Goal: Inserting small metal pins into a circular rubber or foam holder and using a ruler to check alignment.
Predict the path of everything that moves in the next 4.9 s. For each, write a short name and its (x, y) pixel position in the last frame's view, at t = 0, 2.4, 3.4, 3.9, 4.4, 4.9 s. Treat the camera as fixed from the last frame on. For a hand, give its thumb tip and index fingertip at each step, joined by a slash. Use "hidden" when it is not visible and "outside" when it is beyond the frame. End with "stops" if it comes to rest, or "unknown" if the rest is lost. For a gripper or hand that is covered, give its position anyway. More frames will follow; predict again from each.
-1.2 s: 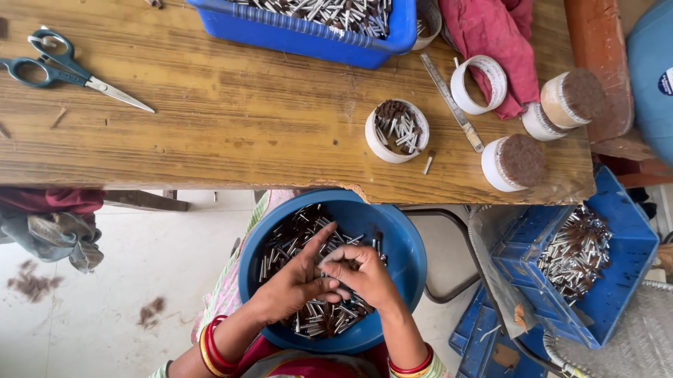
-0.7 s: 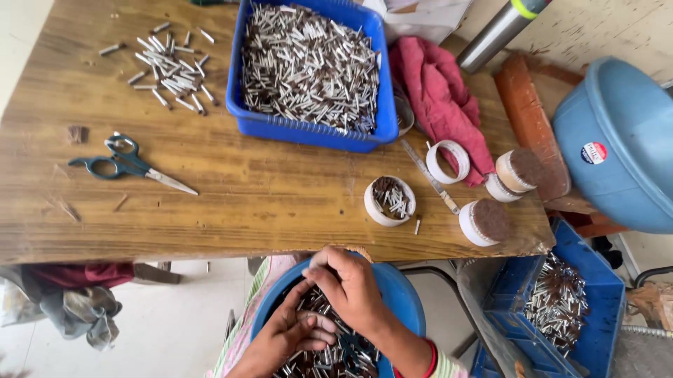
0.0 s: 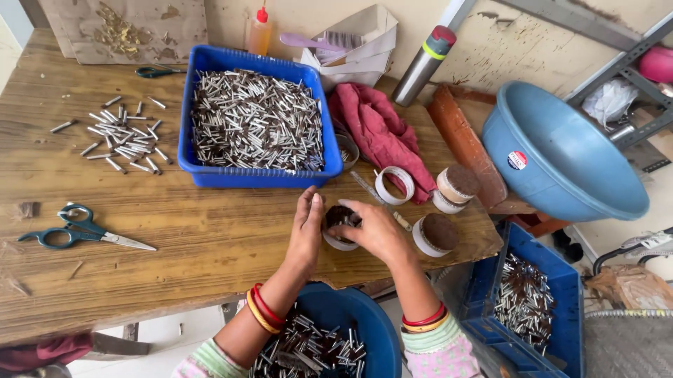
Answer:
steel ruler: (376, 196) (376, 196) (376, 196) (376, 196) (389, 200) (424, 223)
handful of bristle-tipped metal pins: hidden (379, 371) (430, 329) hidden hidden hidden
single bristle-tipped metal pin: hidden hidden hidden (334, 311) (343, 351) (326, 330)
right hand: (334, 230)/(337, 207) (378, 366)/(384, 337) (499, 334)/(506, 319) (382, 274)/(378, 256) (407, 218)/(407, 220) (460, 231)/(466, 222)

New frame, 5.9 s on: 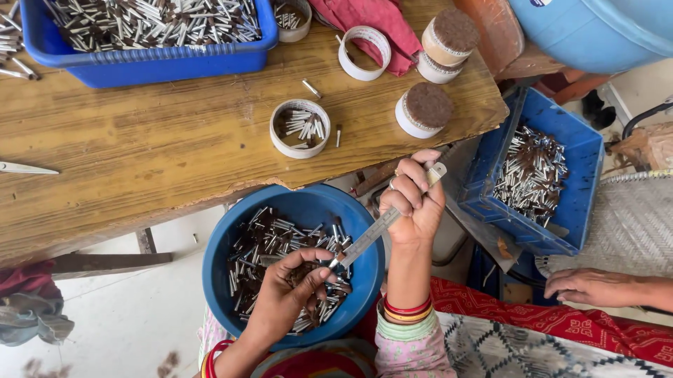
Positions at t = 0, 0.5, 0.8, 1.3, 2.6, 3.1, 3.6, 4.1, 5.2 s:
steel ruler: (387, 218) (386, 220) (383, 221) (390, 226) hidden hidden (498, 285) (463, 196) (456, 202)
single bristle-tipped metal pin: (335, 261) (333, 262) (330, 264) (320, 254) hidden hidden hidden hidden hidden
left hand: (325, 273)/(330, 259) (323, 272)/(331, 260) (321, 273)/(329, 264) (315, 265)/(321, 252) (306, 88)/(299, 83) (313, 83)/(309, 69) (301, 108)/(300, 109) (293, 120)/(294, 111) (299, 108)/(300, 106)
right hand: (433, 162)/(439, 159) (519, 218)/(518, 219) (555, 304)/(541, 300) (547, 298)/(534, 293) (623, 245)/(609, 237) unknown

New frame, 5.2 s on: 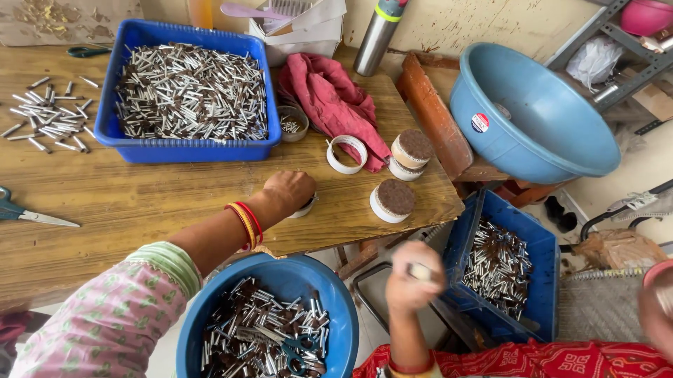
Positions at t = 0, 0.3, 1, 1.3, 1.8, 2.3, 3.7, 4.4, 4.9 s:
steel ruler: (419, 272) (319, 223) stops
white ring holder: (303, 207) (303, 207) (274, 190) (322, 150) (491, 105) (491, 105) hidden hidden hidden
white ring holder: (346, 153) (346, 153) (294, 179) (345, 142) (508, 100) (508, 100) hidden hidden hidden
handful of bristle-tipped metal pins: hidden hidden (239, 183) (217, 189) (269, 198) (254, 196) (242, 193) (249, 192) (243, 192)
left hand: (300, 194)/(301, 192) (306, 191)/(303, 188) (242, 172)/(246, 176) (222, 181)/(226, 185) (271, 191)/(280, 193) (263, 181)/(268, 178) (235, 172)/(242, 167) (225, 174)/(244, 170) (219, 173)/(239, 169)
right hand: (433, 287)/(401, 257) (307, 206)/(319, 201) (298, 204)/(306, 190) (340, 178)/(350, 172) (297, 217)/(287, 144) (236, 221)/(242, 143) (282, 204)/(290, 194) (267, 172)/(262, 167) (275, 188)/(287, 186)

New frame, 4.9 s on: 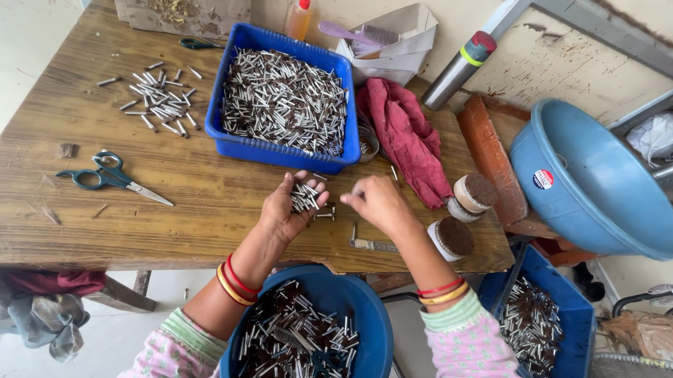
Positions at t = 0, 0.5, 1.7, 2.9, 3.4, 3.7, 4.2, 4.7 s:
handful of bristle-tipped metal pins: (304, 196) (295, 196) (293, 199) (287, 201) (319, 298) (323, 368) outside (294, 354)
left hand: (286, 174)/(305, 174) (274, 175)/(294, 171) (278, 177)/(295, 177) (265, 178)/(281, 178) (303, 270)/(321, 273) (330, 352)/(338, 339) outside/(317, 373) (301, 342)/(304, 332)
right hand: (340, 200)/(349, 201) (325, 180)/(328, 181) (335, 198)/(342, 197) (327, 233)/(338, 220) (320, 305)/(337, 289) outside/(319, 311) (289, 326)/(285, 317) (330, 318)/(335, 309)

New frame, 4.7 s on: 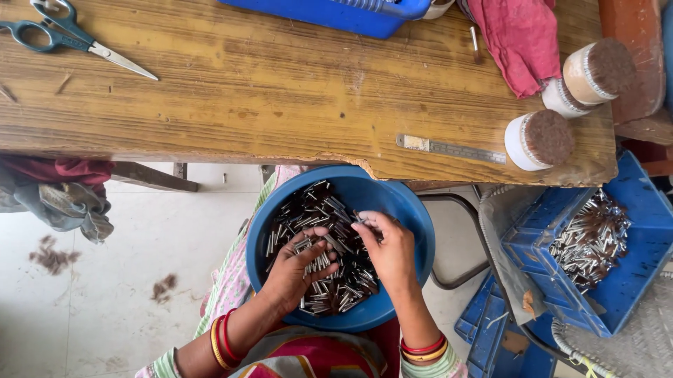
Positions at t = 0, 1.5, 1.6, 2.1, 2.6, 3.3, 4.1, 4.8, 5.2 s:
handful of bristle-tipped metal pins: (313, 255) (331, 264) (333, 272) (336, 256) (333, 259) (337, 255) (328, 247) (326, 244) (325, 276)
left hand: (321, 244)/(325, 233) (327, 236)/(338, 229) (333, 246)/(346, 237) (349, 272)/(349, 226) (346, 258)/(352, 240) (350, 265)/(347, 213) (333, 232)/(338, 219) (325, 226)/(328, 220) (335, 269)/(341, 260)
right hand: (355, 224)/(361, 215) (314, 282)/(335, 220) (319, 295)/(330, 222) (330, 272)/(330, 235) (351, 248)/(345, 238) (344, 255)/(340, 229) (345, 256)/(348, 249) (344, 254)/(344, 244) (344, 237)/(338, 230)

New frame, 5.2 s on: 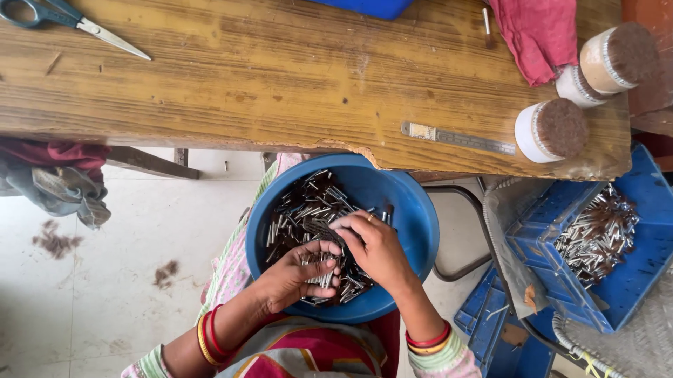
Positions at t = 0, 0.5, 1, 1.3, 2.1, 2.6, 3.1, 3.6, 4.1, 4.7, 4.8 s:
handful of bristle-tipped metal pins: (321, 269) (298, 258) (296, 254) (313, 250) (319, 252) (322, 253) (323, 255) (311, 250) stops
left hand: (331, 262)/(338, 253) (307, 251)/(310, 236) (300, 242)/(303, 231) (312, 240)/(312, 231) (331, 265)/(339, 219) (341, 259)/(346, 233) (339, 274)/(347, 218) (331, 275)/(330, 209) (341, 259)/(337, 205) (336, 266)/(340, 225) (339, 264)/(338, 223)
right hand: (340, 231)/(334, 223) (320, 214)/(321, 207) (323, 226)/(326, 223) (320, 261)/(324, 243) (325, 262)/(322, 245) (347, 246)/(343, 241) (331, 276)/(330, 233) (352, 283)/(322, 260) (354, 247)/(351, 242) (373, 232)/(370, 230) (344, 258)/(343, 254)

